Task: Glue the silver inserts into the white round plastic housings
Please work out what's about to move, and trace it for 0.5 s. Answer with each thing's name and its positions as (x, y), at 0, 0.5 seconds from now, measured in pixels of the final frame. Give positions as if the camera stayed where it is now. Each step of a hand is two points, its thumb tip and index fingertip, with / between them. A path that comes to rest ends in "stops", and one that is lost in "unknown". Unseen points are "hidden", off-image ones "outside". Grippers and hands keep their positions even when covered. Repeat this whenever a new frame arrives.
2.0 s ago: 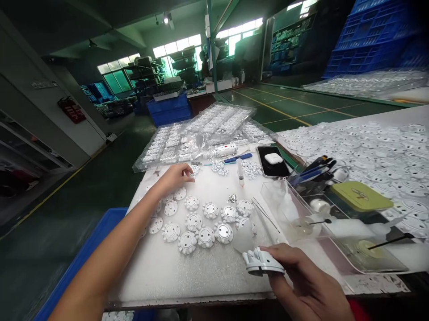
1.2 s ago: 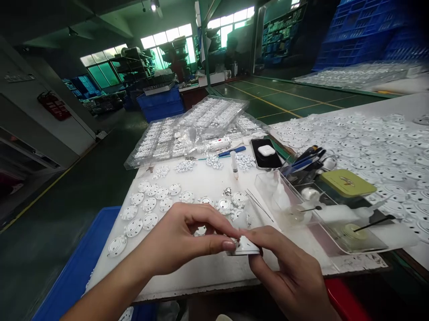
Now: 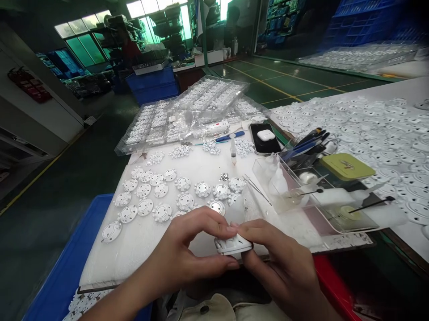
white round plastic housing: (233, 244) (207, 244)
left hand: (228, 260)/(237, 238) (211, 242)/(200, 233)
right hand: (245, 244)/(235, 237) (279, 226)/(286, 214)

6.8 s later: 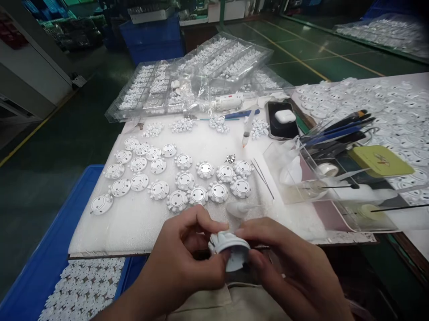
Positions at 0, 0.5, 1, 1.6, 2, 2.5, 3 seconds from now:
white round plastic housing: (229, 250) (280, 235) (294, 238) (285, 230) (265, 221) (251, 224) (225, 236)
small white plastic insert: hidden hidden hidden (221, 120) (267, 215) hidden hidden
left hand: (235, 258)/(219, 234) (230, 139)/(225, 131) (220, 123)/(217, 120) (226, 115)/(225, 120) (267, 216)/(274, 219) (244, 234)/(255, 230) (213, 238)/(230, 238)
right hand: (246, 250)/(238, 233) (291, 233)/(288, 225) (309, 239)/(301, 228) (299, 229)/(297, 222) (277, 228)/(270, 212) (262, 231)/(250, 217) (265, 222)/(285, 205)

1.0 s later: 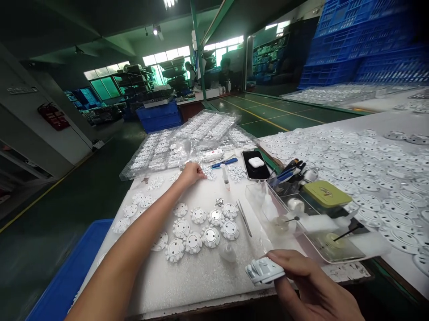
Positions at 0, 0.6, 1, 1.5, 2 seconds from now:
white round plastic housing: (265, 271) (254, 263) (231, 254) (223, 259) (209, 276)
small white plastic insert: hidden (204, 174) (227, 247) hidden hidden
left hand: (208, 173)/(206, 170) (207, 170)/(207, 173) (226, 247)/(234, 250) (217, 267)/(225, 262) (200, 281)/(211, 275)
right hand: (274, 270)/(269, 261) (264, 261)/(261, 254) (247, 262)/(235, 246) (235, 266)/(222, 253) (245, 261)/(252, 240)

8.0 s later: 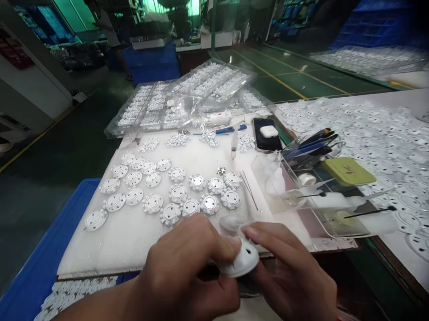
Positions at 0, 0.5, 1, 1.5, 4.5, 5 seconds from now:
white round plastic housing: (239, 257) (292, 257) (293, 258) (295, 260) (200, 251) (201, 251)
left hand: (238, 263)/(243, 264) (229, 142)/(227, 142) (245, 147)/(244, 145) (224, 129)/(222, 131) (203, 244)/(201, 235) (205, 243)/(202, 236)
right hand: (252, 252)/(253, 234) (293, 247)/(308, 241) unknown

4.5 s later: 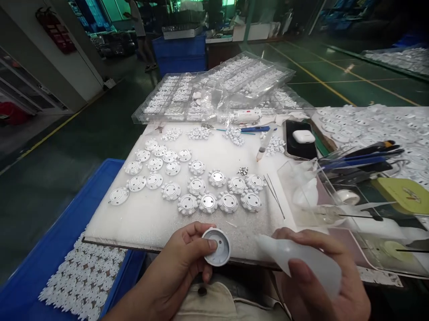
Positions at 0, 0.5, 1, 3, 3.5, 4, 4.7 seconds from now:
translucent glue squeeze bottle: hidden hidden (295, 269) (243, 224) stops
thin metal rod with black end: (357, 217) (357, 217) (357, 217) (328, 271) (330, 241) (331, 214) (331, 214)
left hand: (221, 241)/(218, 231) (224, 241)/(219, 233) (223, 242)/(219, 233) (221, 236)/(217, 232) (221, 235)/(215, 235) (226, 239)/(221, 237) (225, 254)/(219, 236)

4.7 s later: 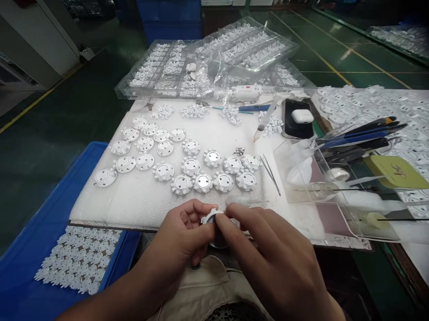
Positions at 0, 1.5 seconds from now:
right hand: (231, 227)/(219, 216) (236, 231)/(246, 250)

